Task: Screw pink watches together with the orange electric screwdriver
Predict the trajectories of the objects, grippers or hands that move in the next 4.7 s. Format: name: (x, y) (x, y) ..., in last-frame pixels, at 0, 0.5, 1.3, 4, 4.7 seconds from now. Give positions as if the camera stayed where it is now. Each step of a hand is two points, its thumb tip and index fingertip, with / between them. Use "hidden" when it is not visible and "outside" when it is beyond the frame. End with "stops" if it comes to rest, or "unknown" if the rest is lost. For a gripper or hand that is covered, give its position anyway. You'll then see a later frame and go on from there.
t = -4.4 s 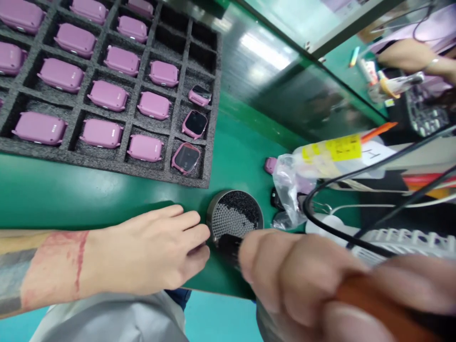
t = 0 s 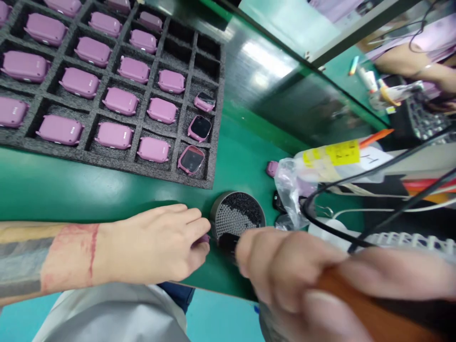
orange electric screwdriver: (342, 293) outside hidden (309, 299) (417, 264)
pink watch: (203, 239) (201, 88) (210, 72) stops
pink watch: (171, 81) (171, 74) (170, 64) hidden hidden
left hand: (196, 244)/(190, 247) (216, 89)/(218, 72) (194, 70)/(184, 58) (199, 252)/(184, 259) (199, 264)/(198, 254)
right hand: (301, 283)/(315, 272) outside (367, 244)/(406, 233) (248, 304)/(259, 314) (323, 226)/(377, 221)

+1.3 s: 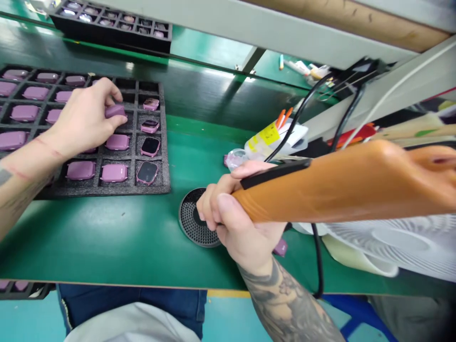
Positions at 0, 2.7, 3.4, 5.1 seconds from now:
orange electric screwdriver: (321, 188) (202, 240) (242, 194) (235, 201)
pink watch: (115, 112) hidden hidden (177, 246)
left hand: (133, 111)/(127, 105) (176, 251)/(162, 260) (178, 262)/(176, 252) (167, 256)/(169, 265)
right hand: (217, 191)/(236, 178) (170, 259)/(185, 268) (214, 190)/(228, 177) (200, 253)/(236, 209)

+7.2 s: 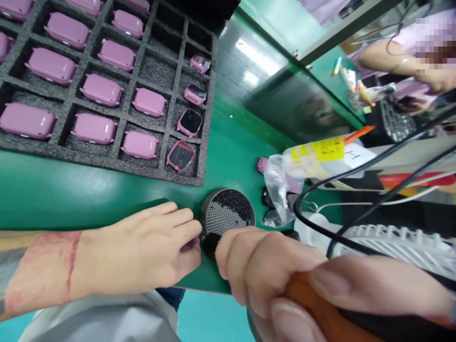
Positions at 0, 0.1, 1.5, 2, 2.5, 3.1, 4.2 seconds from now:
orange electric screwdriver: (313, 296) (355, 290) hidden hidden outside outside hidden
pink watch: (191, 243) (191, 242) (197, 246) (197, 246) (220, 231) (162, 26) (168, 42)
pink watch: (150, 102) (150, 102) (150, 102) (150, 102) (150, 102) (150, 102) (185, 240)
left hand: (186, 250)/(181, 258) (177, 252)/(185, 255) (191, 257)/(186, 257) (195, 254)/(179, 262) (203, 223)/(223, 215) (186, 19)/outside (189, 241)/(186, 238)
right hand: (277, 303)/(294, 301) (326, 288)/(365, 274) unknown

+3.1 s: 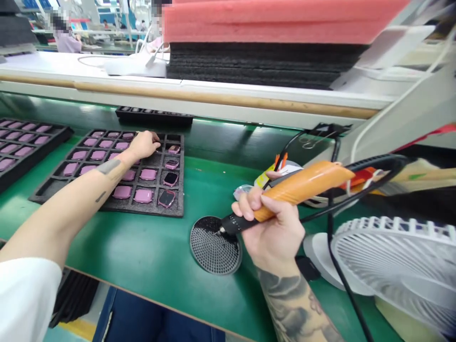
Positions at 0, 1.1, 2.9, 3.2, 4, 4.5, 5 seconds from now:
orange electric screwdriver: (292, 190) (228, 210) (222, 216) (220, 217) hidden hidden (224, 223)
pink watch: (148, 174) (174, 254) (184, 268) (181, 265) (185, 268) (188, 266) (186, 273)
left hand: (167, 140)/(161, 133) (179, 258)/(178, 259) (179, 281)/(184, 281) (174, 283)/(182, 283) (184, 280)/(183, 280) (186, 283)/(173, 286) (185, 290)/(179, 287)
right hand: (257, 194)/(267, 173) (210, 214)/(217, 202) (219, 226)/(222, 211) (213, 219)/(218, 209) unknown

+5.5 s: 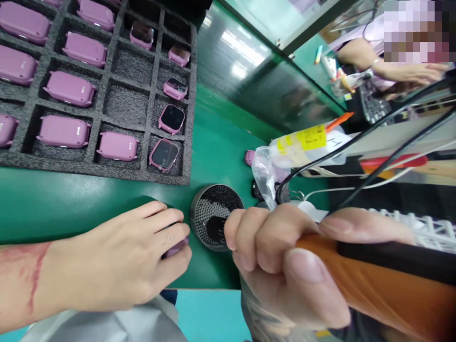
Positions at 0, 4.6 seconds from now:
orange electric screwdriver: (349, 271) outside
pink watch: (176, 247) (133, 63)
left hand: (177, 257)/(179, 255) (154, 55)/(126, 33)
right hand: (291, 248)/(327, 243) outside

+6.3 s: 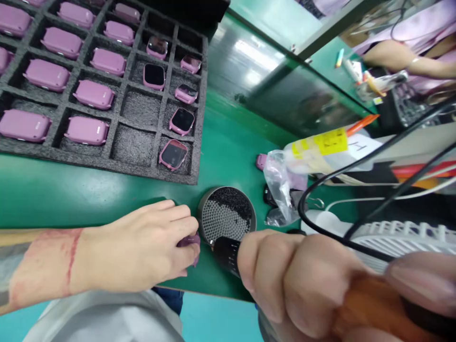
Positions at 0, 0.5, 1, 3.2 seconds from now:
orange electric screwdriver: hidden hidden (358, 278) (370, 271)
pink watch: (190, 246) (194, 243) (192, 244) (190, 263)
left hand: (192, 261)/(189, 254) (189, 252)/(183, 256) (185, 253)/(182, 257) (181, 273)/(173, 279)

